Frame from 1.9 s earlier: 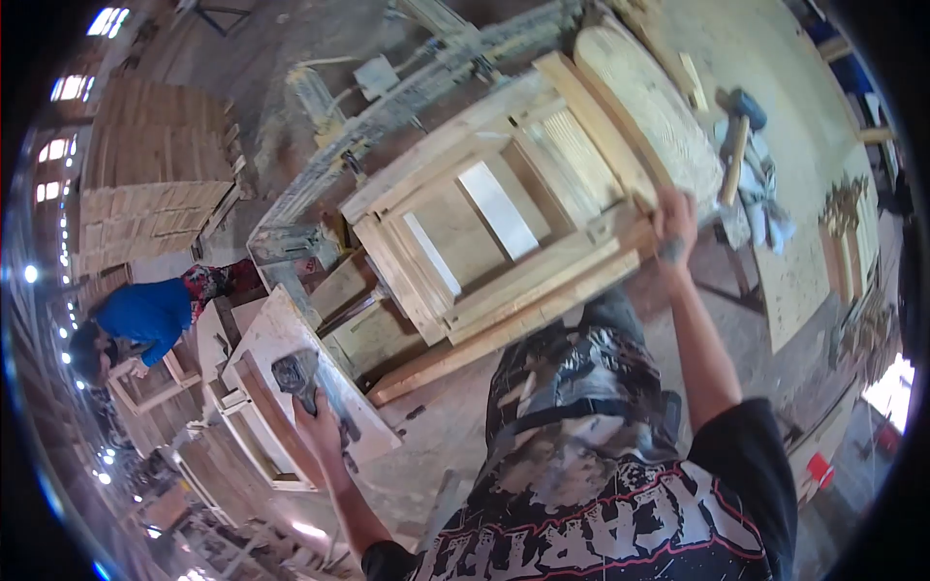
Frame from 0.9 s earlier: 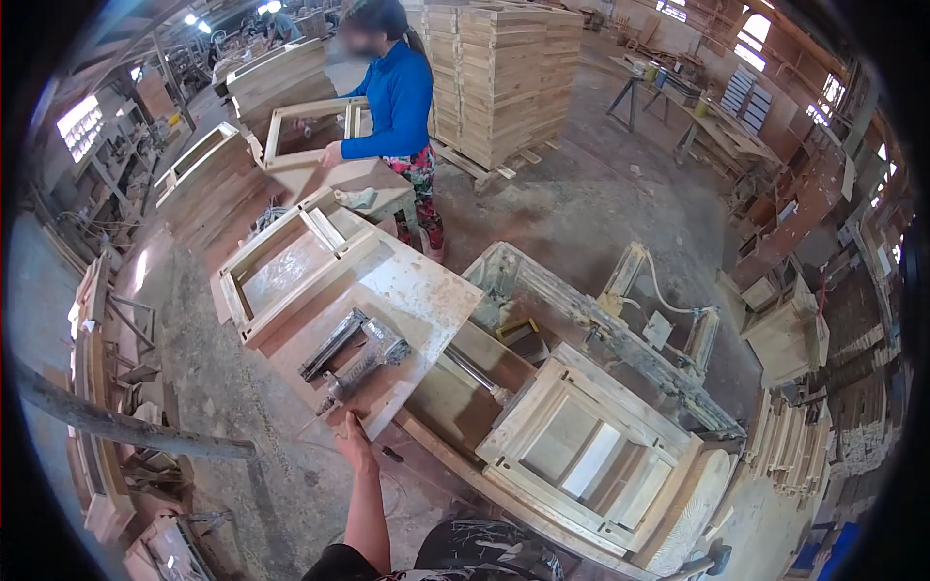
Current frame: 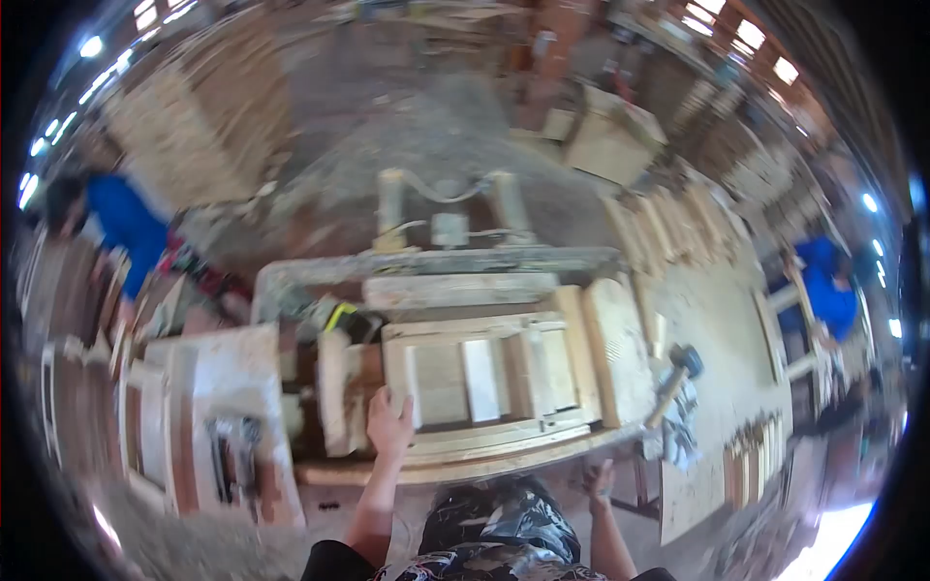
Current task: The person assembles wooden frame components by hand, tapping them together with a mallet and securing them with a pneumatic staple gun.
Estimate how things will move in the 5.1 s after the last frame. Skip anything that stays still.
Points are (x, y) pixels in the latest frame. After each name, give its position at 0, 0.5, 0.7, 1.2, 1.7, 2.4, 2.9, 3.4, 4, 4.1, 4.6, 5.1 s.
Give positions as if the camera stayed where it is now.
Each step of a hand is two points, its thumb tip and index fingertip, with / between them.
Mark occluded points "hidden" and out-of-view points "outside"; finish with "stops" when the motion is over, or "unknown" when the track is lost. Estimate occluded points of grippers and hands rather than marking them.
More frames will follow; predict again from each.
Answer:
wooden frame: (480, 381) (483, 379) (480, 381) (431, 402) (152, 417) stops
wooden frame: (789, 331) (789, 331) (789, 331) (789, 331) (789, 331) (789, 331) (789, 331) (789, 331) (762, 378) (760, 400) (669, 383) (644, 397)
left hand: (408, 401)/(386, 393) (414, 401)/(392, 396) (418, 398)/(392, 392) (369, 467)/(330, 464) (191, 525)/(199, 522) (230, 470)/(239, 481) (406, 462)/(402, 453) unknown
right hand: (612, 461)/(604, 461) (574, 477)/(559, 476) (555, 457)/(528, 460) (532, 445)/(490, 458) (361, 544)/(321, 486) (528, 484)/(530, 464) (714, 410)/(717, 397) unknown

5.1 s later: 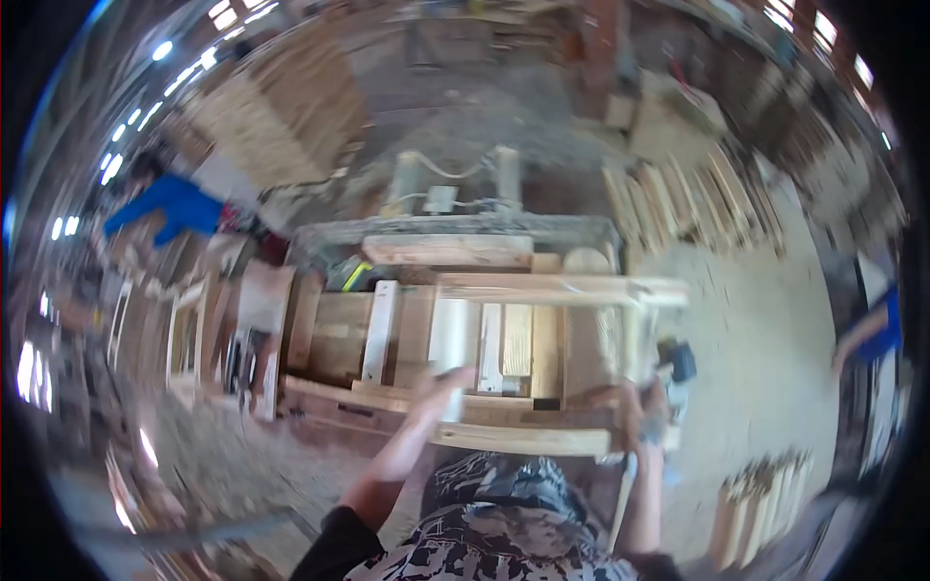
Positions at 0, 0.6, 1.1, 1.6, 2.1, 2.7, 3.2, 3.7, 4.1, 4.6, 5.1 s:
rubber mallet with wooden handle: (668, 365) (668, 365) (668, 365) (668, 365) (668, 365) (668, 365) (656, 374) (645, 363) (414, 364) (371, 186) (358, 281)
wooden frame: (545, 363) (404, 330) (416, 333) (440, 339) (450, 338) stops
left hand: (470, 373)/(465, 371) (334, 323)/(329, 325) (345, 320)/(339, 320) (358, 340)/(354, 337) (326, 418)/(328, 424) (372, 457)/(370, 458) (474, 453)/(465, 455) (500, 414)/(499, 413) (429, 370)/(429, 391) (430, 209)/(427, 224) (438, 302)/(425, 308)
right hand: (628, 386)/(642, 377) (423, 353)/(458, 344) (395, 382)/(412, 356) (432, 383)/(443, 375) (627, 465)/(610, 462) (608, 455)/(599, 451) (645, 391)/(639, 407) (625, 370)/(620, 374) (561, 384)/(582, 369) (540, 402)/(599, 391) unknown

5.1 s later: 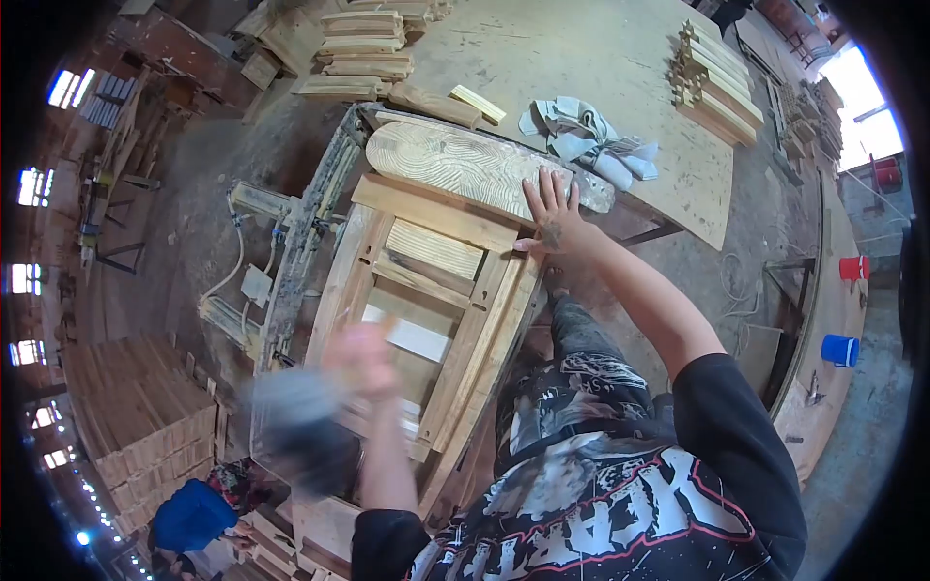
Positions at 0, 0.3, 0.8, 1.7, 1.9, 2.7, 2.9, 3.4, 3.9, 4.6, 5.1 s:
pneumatic staple gun: (387, 554) (387, 554) (387, 554) (387, 554) (387, 554) (385, 551) (381, 551) (349, 484) (337, 424) (343, 359) (363, 294)
rubber mallet with wooden handle: (312, 421) (338, 289) outside (316, 442) (309, 416) (528, 67) (543, 69) (523, 95) (521, 88) (524, 88) (530, 84)
left hand: (363, 330)/(366, 349) (337, 324)/(329, 320) (168, 503)/(198, 506) (327, 458)/(327, 460) (347, 418)/(357, 417) (380, 550)/(370, 565) (385, 549)/(373, 568) (339, 495)/(346, 493) (322, 424)/(334, 430) (336, 346)/(341, 347) (368, 268)/(375, 277)

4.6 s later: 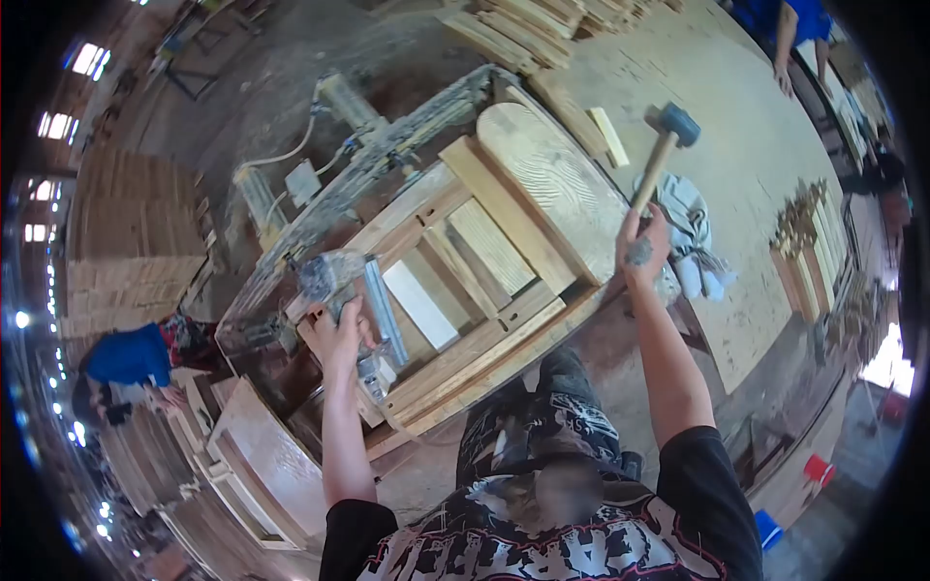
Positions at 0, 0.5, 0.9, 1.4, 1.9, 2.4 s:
pneumatic staple gun: (353, 305) (466, 235) (469, 233) (501, 323) (536, 320) (401, 391)
rubber mallet with wooden handle: (661, 153) (674, 152) (675, 153) (664, 174) (662, 182) (652, 187)
left hand: (356, 300)/(360, 302) (425, 238)/(427, 250) (422, 241)/(423, 257) (462, 358)/(448, 352) (495, 357)/(477, 354) (379, 415)/(372, 411)

